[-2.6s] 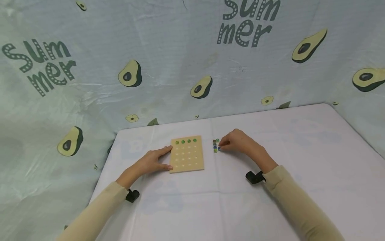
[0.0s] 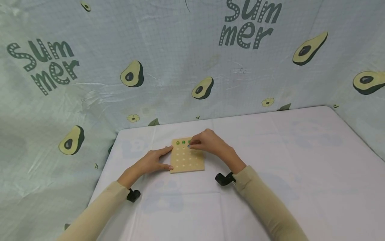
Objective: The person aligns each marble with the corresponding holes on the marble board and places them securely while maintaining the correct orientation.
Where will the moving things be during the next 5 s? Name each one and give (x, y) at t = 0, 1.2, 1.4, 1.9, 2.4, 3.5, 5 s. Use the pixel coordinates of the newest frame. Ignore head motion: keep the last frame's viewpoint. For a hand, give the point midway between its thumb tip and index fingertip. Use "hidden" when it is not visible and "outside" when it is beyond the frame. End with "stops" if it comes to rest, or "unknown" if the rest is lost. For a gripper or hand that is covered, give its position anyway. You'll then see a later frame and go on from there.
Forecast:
blue glass marble: (189, 146) (178, 147) stops
right hand: (188, 148) (175, 148) (175, 147) (175, 148) (176, 148) (217, 142) (215, 139)

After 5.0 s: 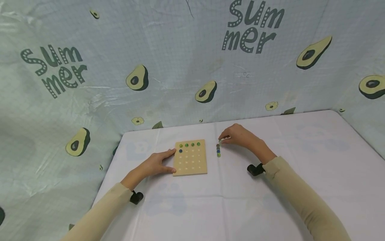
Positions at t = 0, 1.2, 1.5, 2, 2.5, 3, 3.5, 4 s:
green glass marble: (220, 142) (206, 141) (201, 143) (193, 145) (189, 147) (187, 149) stops
right hand: (218, 142) (203, 142) (200, 144) (191, 146) (187, 149) (185, 150) stops

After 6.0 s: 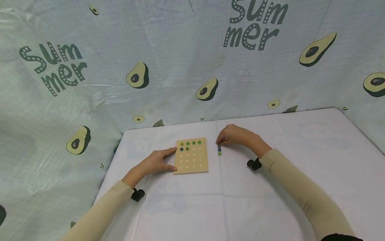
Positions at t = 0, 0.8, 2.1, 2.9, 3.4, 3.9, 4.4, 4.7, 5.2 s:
red glass marble: (219, 144) (216, 143) (202, 146) (196, 147) (194, 147) stops
right hand: (217, 146) (213, 143) (200, 148) (194, 148) stops

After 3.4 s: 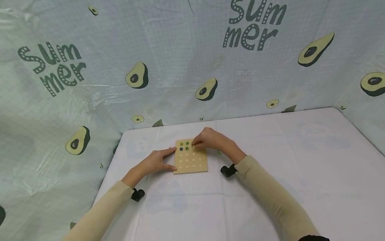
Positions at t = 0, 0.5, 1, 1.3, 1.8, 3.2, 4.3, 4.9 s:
right hand: (191, 148) (190, 149) (190, 149) (190, 148) (191, 148) (217, 148) stops

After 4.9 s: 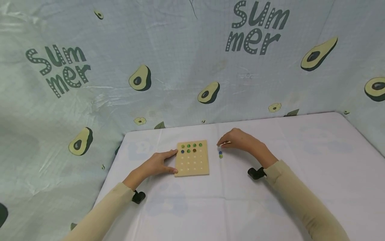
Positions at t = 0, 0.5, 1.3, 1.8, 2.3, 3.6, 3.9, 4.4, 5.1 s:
brown glass marble: (219, 147) (218, 147) (213, 147) (208, 148) (202, 149) stops
right hand: (218, 147) (217, 147) (212, 147) (206, 148) (199, 149) (197, 150) (197, 150) (197, 150) (214, 150)

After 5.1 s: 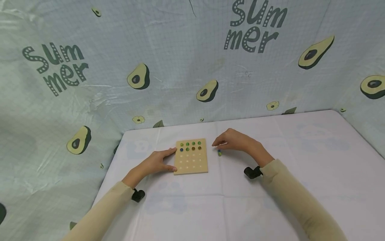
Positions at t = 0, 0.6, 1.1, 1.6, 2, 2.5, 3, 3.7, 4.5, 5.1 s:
blue glass marble: (219, 151) (219, 151) (218, 150) (217, 150) (215, 149) (210, 148) (204, 150) (196, 152) (190, 154) (185, 155)
right hand: (213, 148) (217, 152) (217, 150) (215, 150) (214, 150) (209, 150) (203, 151) (195, 153) (188, 155) (184, 156)

